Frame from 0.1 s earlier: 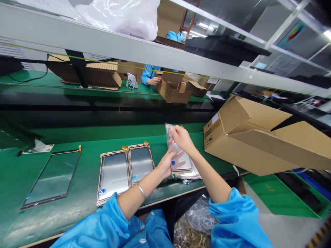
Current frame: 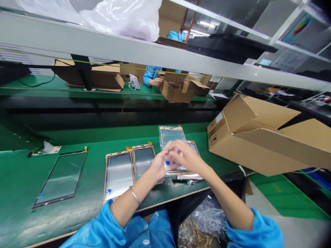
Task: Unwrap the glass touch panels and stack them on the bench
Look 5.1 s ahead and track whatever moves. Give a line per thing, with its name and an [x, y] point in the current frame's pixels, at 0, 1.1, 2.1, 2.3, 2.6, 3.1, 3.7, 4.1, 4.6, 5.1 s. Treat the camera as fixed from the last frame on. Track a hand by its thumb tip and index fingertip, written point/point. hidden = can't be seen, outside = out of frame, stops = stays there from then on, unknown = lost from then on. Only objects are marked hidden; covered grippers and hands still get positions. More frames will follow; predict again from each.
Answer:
gold-framed glass touch panel: [174, 148] [154, 167] [146, 181] [140, 185] [93, 157] [120, 172] stops
gold-framed glass touch panel: [192, 153] [192, 153] [192, 153] [192, 153] [192, 153] [192, 153] [192, 158] [182, 161] [166, 157] [164, 157]
clear plastic film: hidden [200, 138] [156, 182] [160, 179] [214, 200] [212, 212] [216, 209] hidden hidden hidden
left hand: [169, 149]/[172, 142] [149, 171]/[151, 161] [136, 186]/[110, 160] [132, 187]/[131, 180] [112, 160]/[111, 167] [116, 169]/[108, 163] [182, 161]/[181, 161] [173, 150]/[177, 152] [151, 147]/[160, 148] [149, 146]/[158, 147]
right hand: [170, 151]/[168, 151] [217, 135]/[219, 143] [155, 168]/[156, 171] [167, 171]/[167, 172] [234, 205]/[230, 202] [195, 211]/[193, 218] [185, 173]/[179, 161] [177, 181]/[171, 167] [171, 183]/[161, 174] [168, 182]/[160, 175]

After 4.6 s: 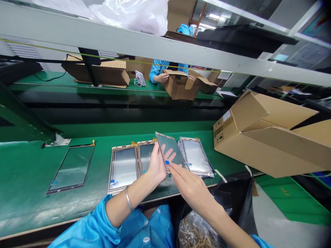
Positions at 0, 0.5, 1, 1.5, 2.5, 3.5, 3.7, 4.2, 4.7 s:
gold-framed glass touch panel: [172, 153] [170, 153] [163, 165] [164, 171] [143, 147] [150, 156] stops
clear plastic film: hidden hidden [226, 141] [178, 159] [303, 233] [220, 205] hidden hidden hidden
left hand: [157, 142]/[165, 144] [155, 142]/[163, 143] [159, 166]/[160, 160] [159, 176]/[157, 172] [141, 147]/[140, 144] [189, 163]/[189, 160] [188, 162]/[188, 160] [197, 168]/[197, 157] [190, 144]/[196, 150]
right hand: [177, 178]/[167, 168] [174, 176]/[166, 169] [248, 143]/[249, 145] [195, 147]/[192, 151] outside [189, 171]/[188, 166] [191, 170]/[189, 170] [198, 163]/[196, 166] [194, 169]/[189, 170]

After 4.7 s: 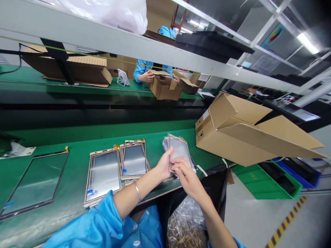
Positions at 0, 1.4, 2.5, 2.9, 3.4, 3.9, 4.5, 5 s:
gold-framed glass touch panel: [179, 154] [154, 172] [130, 143] [137, 159] stops
clear plastic film: hidden [163, 151] [192, 199] [199, 210] [201, 204] hidden hidden hidden
left hand: [171, 144]/[178, 150] [144, 173]/[146, 172] [127, 147]/[124, 146] [135, 156]/[130, 147] [170, 162]/[172, 160] [170, 160]/[170, 156] [170, 157]/[170, 154] [175, 153]/[174, 149]
right hand: [175, 169]/[171, 170] [187, 146]/[179, 149] unknown

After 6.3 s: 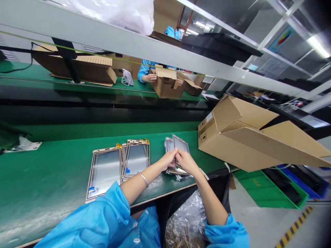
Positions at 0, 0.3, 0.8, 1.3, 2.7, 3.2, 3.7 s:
gold-framed glass touch panel: [182, 150] [183, 152] [182, 151] [185, 151] [175, 154] [165, 147] [156, 163]
clear plastic film: hidden hidden hidden hidden [175, 154] [165, 147] [214, 141]
left hand: [180, 152]/[180, 153] [180, 153]/[181, 154] [181, 151]/[181, 150] [186, 155]/[186, 156] [162, 140]/[176, 147] [146, 139]/[162, 142] [149, 168]/[148, 162]
right hand: [177, 153]/[177, 159] [183, 157]/[180, 160] [182, 156]/[184, 161] [187, 152]/[186, 161] [163, 167]/[166, 169] [160, 167]/[156, 169] [243, 136]/[238, 144]

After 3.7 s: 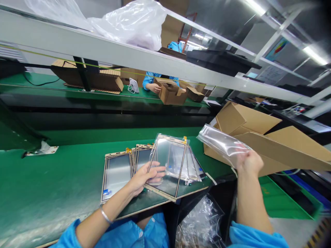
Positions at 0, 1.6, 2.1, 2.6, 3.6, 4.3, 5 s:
gold-framed glass touch panel: [167, 166] hidden hidden [158, 166] [143, 181] [135, 194] [129, 212]
clear plastic film: [222, 145] [208, 217] [203, 219] stops
right hand: [249, 140]/[245, 147] [239, 211]/[235, 213] [214, 184]/[215, 183] unknown

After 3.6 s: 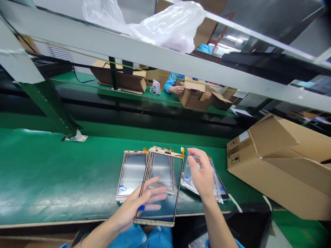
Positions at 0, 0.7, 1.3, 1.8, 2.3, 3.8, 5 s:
gold-framed glass touch panel: [160, 187] [151, 200] [145, 217] [145, 217] [138, 206] [153, 168] [143, 179]
left hand: [152, 189]/[159, 179] [141, 199]/[152, 189] [140, 211]/[149, 206] [138, 208]/[147, 208] [133, 198]/[143, 195] [147, 175]/[148, 162] [137, 186]/[139, 170]
right hand: [191, 159]/[187, 153] [176, 166]/[176, 176] [166, 175]/[166, 181] [177, 181]/[172, 186] [227, 174]/[230, 175] [195, 213]/[191, 210] [193, 194]/[190, 195]

